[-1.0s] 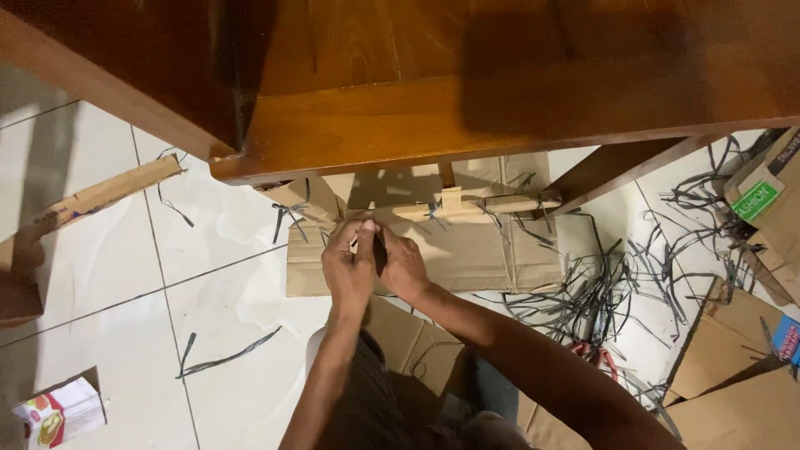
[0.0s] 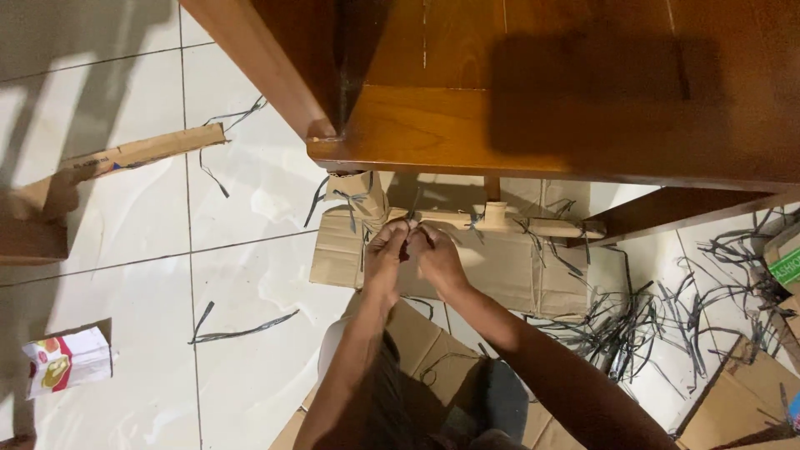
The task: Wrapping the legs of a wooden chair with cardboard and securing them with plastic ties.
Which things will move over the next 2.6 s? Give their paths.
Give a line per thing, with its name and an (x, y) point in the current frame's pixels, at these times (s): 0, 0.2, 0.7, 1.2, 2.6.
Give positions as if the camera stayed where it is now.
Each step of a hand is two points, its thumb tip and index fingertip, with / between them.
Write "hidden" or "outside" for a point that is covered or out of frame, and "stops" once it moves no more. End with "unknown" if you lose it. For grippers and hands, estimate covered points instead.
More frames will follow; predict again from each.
left hand: (405, 227)/(414, 224) (395, 233)/(408, 225) (382, 221)/(391, 233) (413, 196)/(418, 211) (405, 232)/(412, 239)
right hand: (417, 235)/(409, 244) (412, 234)/(404, 239) (418, 231)/(416, 224) (416, 256)/(414, 248) (425, 256)/(422, 242)

